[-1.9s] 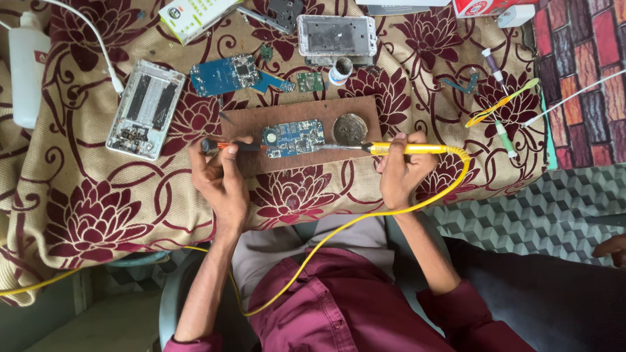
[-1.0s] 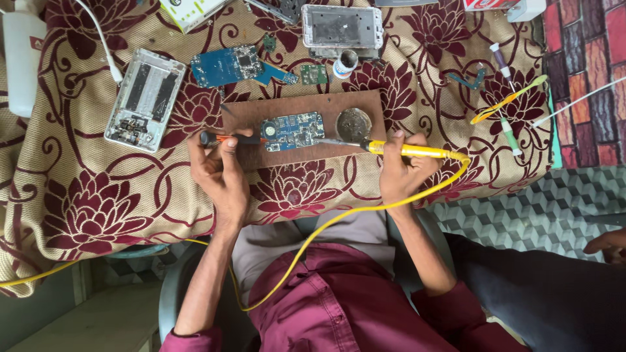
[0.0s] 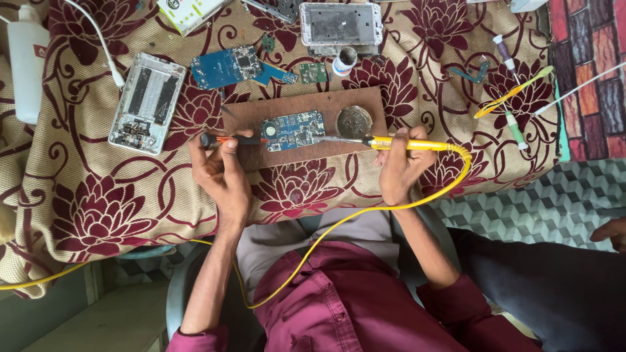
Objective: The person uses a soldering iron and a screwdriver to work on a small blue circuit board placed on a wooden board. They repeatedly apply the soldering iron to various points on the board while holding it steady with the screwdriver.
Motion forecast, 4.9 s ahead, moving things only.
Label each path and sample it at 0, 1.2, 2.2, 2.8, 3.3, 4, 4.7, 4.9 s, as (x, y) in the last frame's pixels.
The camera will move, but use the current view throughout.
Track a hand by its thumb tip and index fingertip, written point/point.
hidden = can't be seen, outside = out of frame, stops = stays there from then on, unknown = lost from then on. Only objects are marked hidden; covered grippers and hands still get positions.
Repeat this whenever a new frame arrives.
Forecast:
yellow soldering iron: (383, 143) (385, 148) (384, 157) (364, 151) (352, 147) (356, 145) (349, 152) (348, 150)
right hand: (400, 129)/(398, 148) (399, 135)/(397, 153) (395, 146)/(392, 155) (380, 153)/(375, 146) (362, 152)/(360, 144) (365, 153)/(367, 143) (357, 156)/(359, 149) (357, 154)/(360, 148)

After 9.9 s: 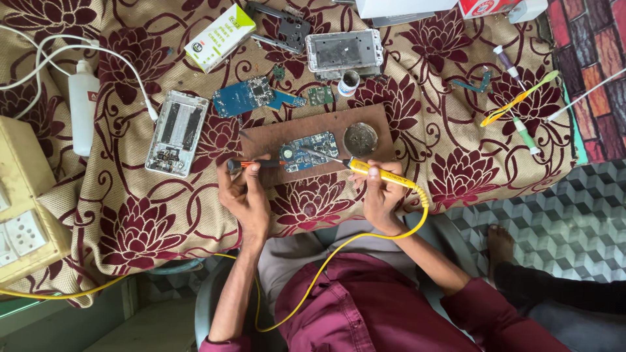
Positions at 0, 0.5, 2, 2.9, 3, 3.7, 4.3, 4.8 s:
yellow soldering iron: (362, 167) (362, 167) (363, 166) (363, 166) (363, 168) (384, 161) (416, 151) (418, 147)
right hand: (373, 170)/(372, 166) (372, 169)/(371, 165) (375, 169)/(373, 163) (374, 168)/(372, 163) (374, 166)/(372, 163) (399, 161)/(394, 158) (430, 144)/(428, 150) (430, 143)/(429, 146)

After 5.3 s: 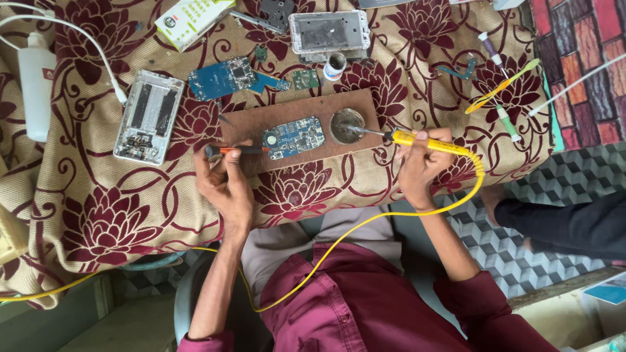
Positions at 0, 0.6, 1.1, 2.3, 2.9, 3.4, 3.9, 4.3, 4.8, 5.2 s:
yellow soldering iron: (406, 139) (401, 131) (417, 136) (375, 147) (348, 144) (352, 146) (347, 142) stops
right hand: (420, 132)/(419, 140) (416, 121)/(415, 131) (429, 129)/(430, 136) (392, 145)/(385, 142) (359, 148)/(359, 139) (363, 148)/(363, 144) (359, 144)/(358, 137) stops

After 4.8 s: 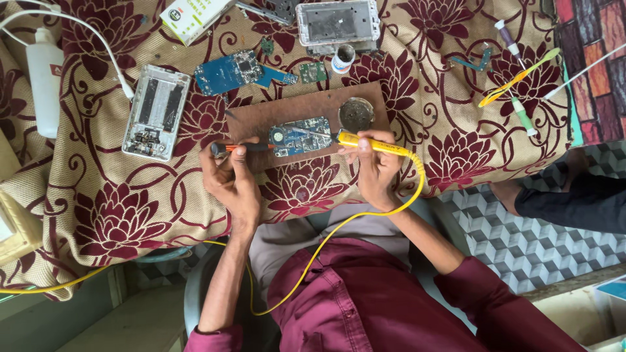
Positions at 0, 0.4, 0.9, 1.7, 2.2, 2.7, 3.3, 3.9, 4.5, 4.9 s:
yellow soldering iron: (352, 141) (352, 140) (349, 141) (335, 131) (346, 131) (350, 138) (350, 138) (332, 117) (317, 107) (304, 111)
right hand: (363, 140)/(361, 135) (366, 140)/(362, 134) (360, 141)/(360, 134) (340, 124)/(347, 128) (357, 125)/(361, 127) (360, 137)/(362, 133) (362, 137)/(363, 132) (333, 108)/(344, 114) (299, 96)/(322, 113) (288, 109)/(302, 112)

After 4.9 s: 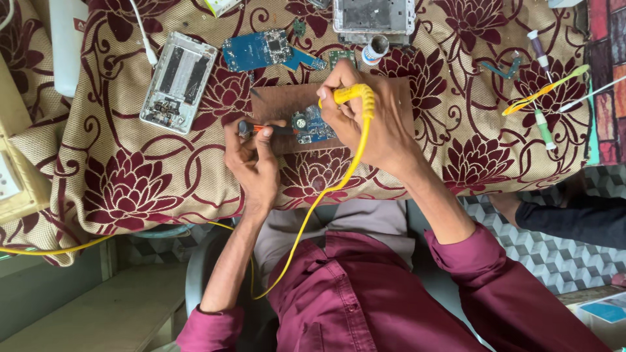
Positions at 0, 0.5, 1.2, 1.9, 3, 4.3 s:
yellow soldering iron: (340, 96) (352, 94) (352, 97) (356, 99) (384, 130) (371, 126)
right hand: (325, 92)/(338, 96) (334, 81)/(352, 96) (332, 81)/(350, 98) (343, 84)/(360, 107) (402, 127)/(396, 128) (387, 121)/(387, 126)

